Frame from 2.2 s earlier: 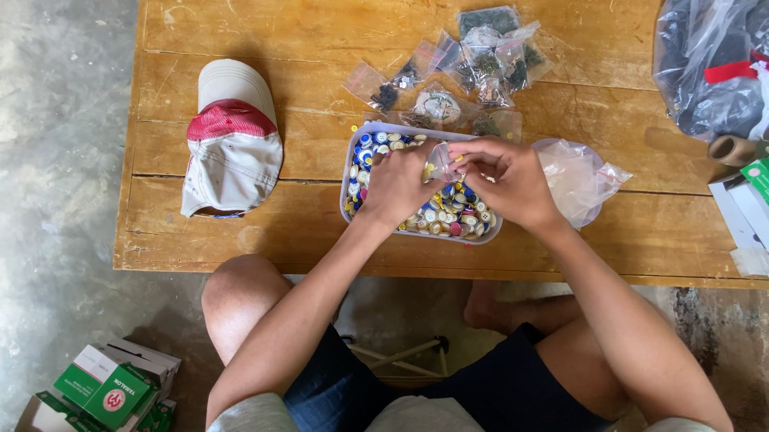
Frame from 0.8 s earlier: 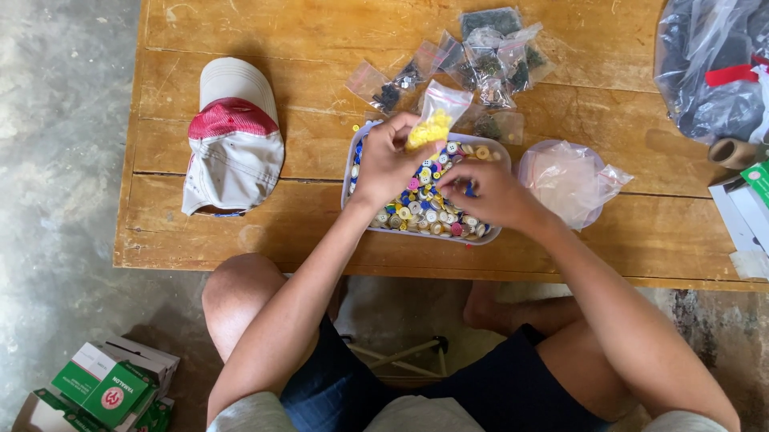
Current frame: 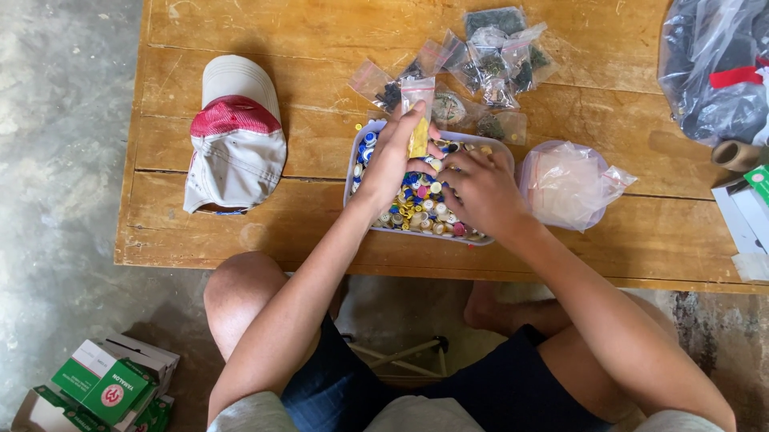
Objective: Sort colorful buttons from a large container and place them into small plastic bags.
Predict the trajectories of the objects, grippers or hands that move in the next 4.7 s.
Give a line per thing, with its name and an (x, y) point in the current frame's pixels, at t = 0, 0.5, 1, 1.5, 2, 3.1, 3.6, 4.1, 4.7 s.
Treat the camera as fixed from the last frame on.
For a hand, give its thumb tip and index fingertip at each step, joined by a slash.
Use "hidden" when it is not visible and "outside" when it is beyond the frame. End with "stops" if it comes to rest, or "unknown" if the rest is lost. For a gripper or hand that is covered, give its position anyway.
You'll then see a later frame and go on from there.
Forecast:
small zip bag of yellow buttons: (417, 118) (425, 121) (424, 121) (425, 121) (425, 123) (436, 138) (433, 138) (436, 142) (440, 147)
left hand: (420, 106)/(431, 110) (429, 109)/(437, 119) (433, 113)/(438, 118) (436, 116)/(437, 118) (444, 125)/(436, 121) (448, 142)/(453, 133) (453, 141)/(457, 139) (455, 148)/(454, 148) (460, 154)/(462, 149)
right hand: (447, 191)/(444, 180) (414, 218)/(401, 210) (413, 211)/(405, 208) (414, 217)/(403, 209) (418, 216)/(401, 209) (465, 155)/(460, 145) (464, 155)/(464, 133) (466, 154)/(466, 138) (467, 157)/(469, 140)

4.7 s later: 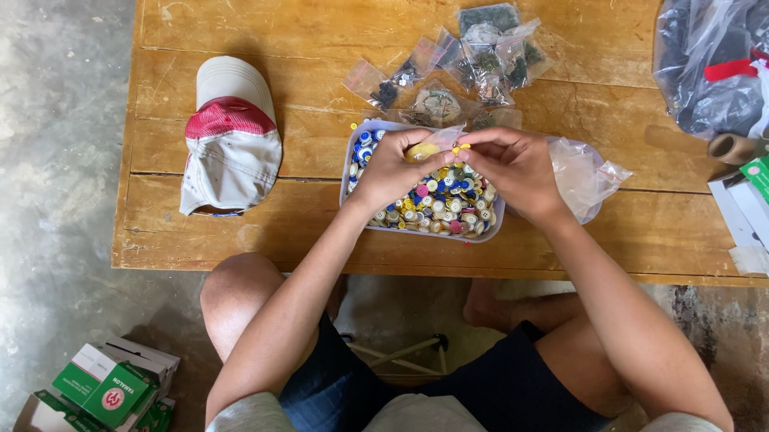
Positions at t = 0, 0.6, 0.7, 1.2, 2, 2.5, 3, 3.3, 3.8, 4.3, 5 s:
small zip bag of yellow buttons: (433, 145) (433, 152) (434, 155) (436, 155) (450, 146) (431, 139) (406, 109) (409, 112) (411, 112) (410, 116) (412, 129)
left hand: (452, 153)/(455, 147) (463, 166)/(458, 147) (465, 171)/(460, 147) (459, 177)/(453, 135) (453, 177)/(452, 155) (428, 161)/(423, 146) (423, 114)/(419, 112) (426, 116)/(422, 116) (429, 115)/(427, 115) (430, 120)/(426, 120) (432, 129)/(426, 130)
right hand: (460, 155)/(461, 138) (466, 149)/(476, 130) (461, 153)/(471, 135) (455, 160)/(454, 147) (480, 130)/(483, 131) (496, 118)/(491, 121) (409, 209)/(400, 206) (412, 206)/(410, 194) (402, 209)/(398, 196) (398, 209)/(389, 197) (416, 192)/(407, 182)

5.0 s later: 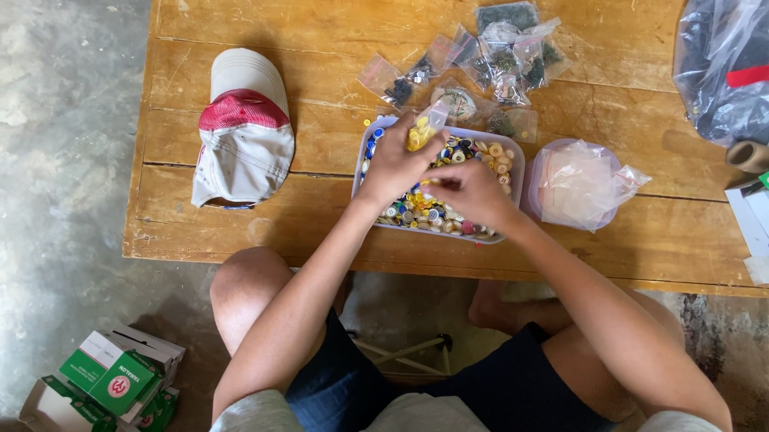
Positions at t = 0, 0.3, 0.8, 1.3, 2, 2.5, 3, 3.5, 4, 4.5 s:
small zip bag of yellow buttons: (425, 126) (436, 137) (433, 132) (432, 134) (436, 136) (446, 144) (443, 136) (447, 139) (452, 144) (443, 140)
handful of yellow buttons: (427, 182) (461, 153) (465, 160) (462, 163) (467, 162) (469, 160) stops
left hand: (447, 127)/(439, 128) (453, 155)/(441, 139) (456, 165)/(448, 138) (444, 159)/(441, 137) (450, 154)/(445, 140) (458, 166)/(446, 148) (460, 160)/(448, 138) (454, 154)/(452, 133) (441, 158)/(456, 133) (438, 150)/(457, 139)
right hand: (427, 190)/(418, 179) (457, 158)/(451, 149) (473, 155)/(463, 148) (464, 161)/(456, 150) (465, 153)/(453, 145) (473, 151)/(462, 146) (481, 150)/(468, 141) (481, 150)/(472, 141) (480, 147)/(475, 139) (477, 146)/(461, 139)

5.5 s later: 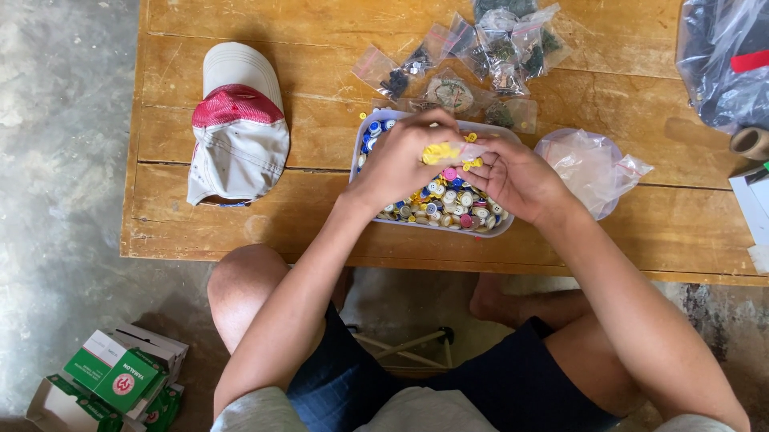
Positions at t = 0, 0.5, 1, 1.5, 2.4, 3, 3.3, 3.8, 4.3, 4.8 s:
small zip bag of yellow buttons: (449, 152) (441, 153) (451, 152) (421, 130) (433, 155) (450, 172) (454, 174) (455, 174) (454, 170) (377, 104)
handful of yellow buttons: (472, 161) (466, 168) (459, 172) (483, 159) (489, 159) (476, 160) (473, 167) (458, 172) hidden hidden
left hand: (453, 162)/(465, 150) (443, 164)/(453, 153) (453, 158)/(463, 151) (441, 129)/(423, 149) (442, 169)/(433, 156) (452, 191)/(447, 169) (451, 191)/(443, 175) (452, 189)/(443, 170) (461, 189)/(449, 170) (364, 67)/(401, 60)
right hand: (481, 140)/(471, 139) (484, 132)/(453, 139) (475, 142)/(449, 145) (481, 134)/(464, 147) (496, 169)/(466, 145) (482, 164)/(455, 149) (483, 178)/(459, 148) (472, 177)/(462, 141) (463, 165)/(469, 135) (440, 205)/(437, 204)

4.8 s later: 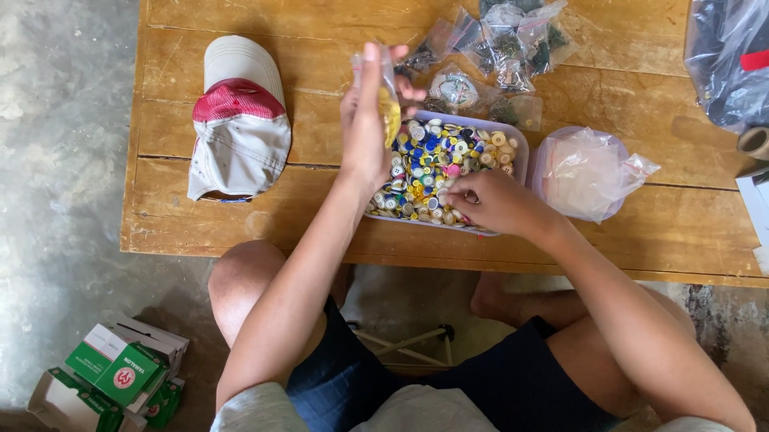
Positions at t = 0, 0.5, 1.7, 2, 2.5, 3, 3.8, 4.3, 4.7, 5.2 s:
small zip bag of yellow buttons: (383, 98) (383, 97) (405, 112) (407, 113) (410, 113) (411, 116) (421, 124) (431, 133) (430, 128) (419, 120)
left hand: (371, 60)/(409, 53) (373, 66)/(402, 86) (390, 72)/(423, 88) (392, 72)/(424, 89) (399, 72)/(430, 104) (404, 73)/(432, 99) (418, 91)/(433, 80) (458, 138)/(450, 128) (455, 134)/(447, 114) (440, 117)/(432, 101)
right hand: (444, 201)/(442, 200) (419, 197)/(408, 187) (456, 177)/(444, 172) (451, 175)/(439, 165) (457, 168)/(450, 164) (462, 169)/(452, 165) (444, 178)/(444, 179) (454, 156)/(456, 143) (456, 153)/(457, 141) (488, 133)/(477, 147)

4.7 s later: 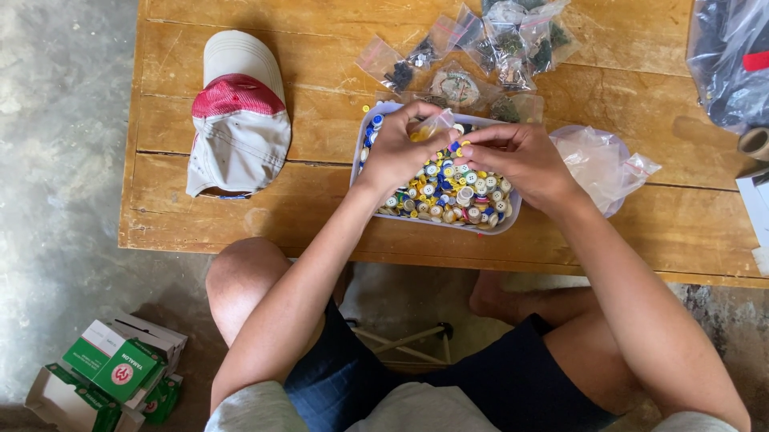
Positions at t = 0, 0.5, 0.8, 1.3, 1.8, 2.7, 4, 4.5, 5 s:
small zip bag of yellow buttons: (431, 127) (420, 119) (422, 117) (423, 119) (428, 122) (444, 131) (446, 143) (450, 141) (434, 123)
left hand: (457, 133)/(449, 113) (442, 116)/(434, 100) (443, 115)/(433, 96) (443, 117)/(436, 99) (448, 121)/(440, 104) (463, 141)/(468, 105) (471, 161)/(467, 134) (478, 157)/(474, 129) (455, 109)/(449, 113)
right hand: (458, 153)/(458, 140) (490, 132)/(479, 146) (452, 192)/(449, 182) (455, 186)/(452, 173) (455, 188)/(452, 183) (466, 138)/(490, 155) (466, 135)/(452, 129) (480, 122)/(484, 174) (481, 134)/(474, 141)

